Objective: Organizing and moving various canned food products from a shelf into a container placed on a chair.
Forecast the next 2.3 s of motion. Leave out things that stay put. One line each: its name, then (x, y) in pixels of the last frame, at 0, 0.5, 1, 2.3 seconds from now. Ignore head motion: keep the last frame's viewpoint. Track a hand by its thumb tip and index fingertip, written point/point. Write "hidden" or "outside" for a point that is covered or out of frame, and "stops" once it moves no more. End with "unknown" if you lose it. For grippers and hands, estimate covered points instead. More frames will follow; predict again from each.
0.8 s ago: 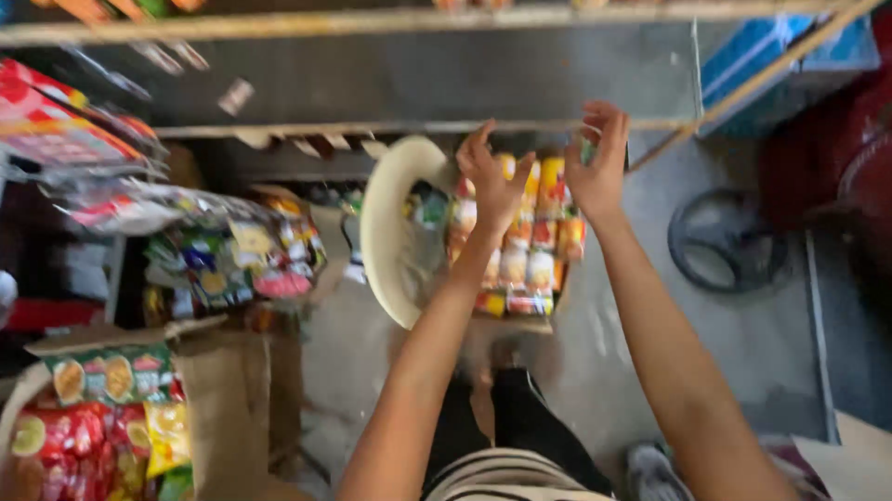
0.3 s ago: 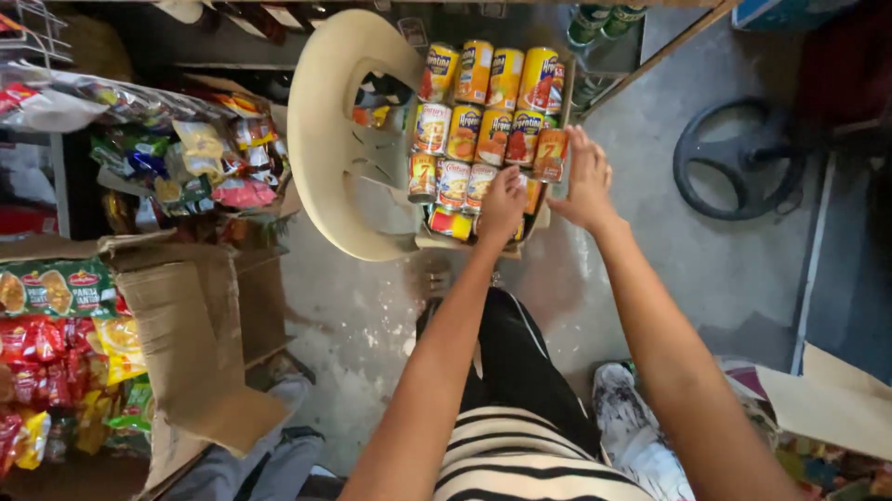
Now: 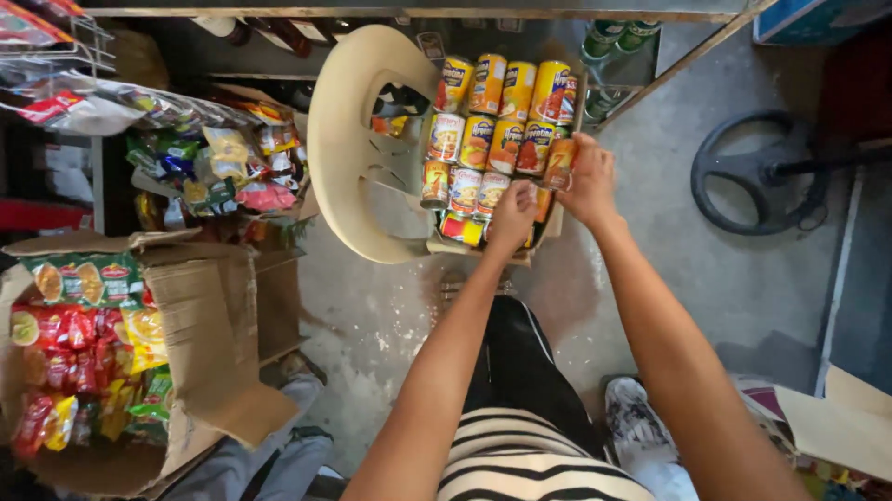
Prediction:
orange Lucky 7 can: (560, 163) (470, 19) outside outside
left hand: (531, 199)/(525, 181) (480, 55)/outside outside outside
right hand: (555, 184)/(575, 132) (477, 111)/(489, 19) outside outside

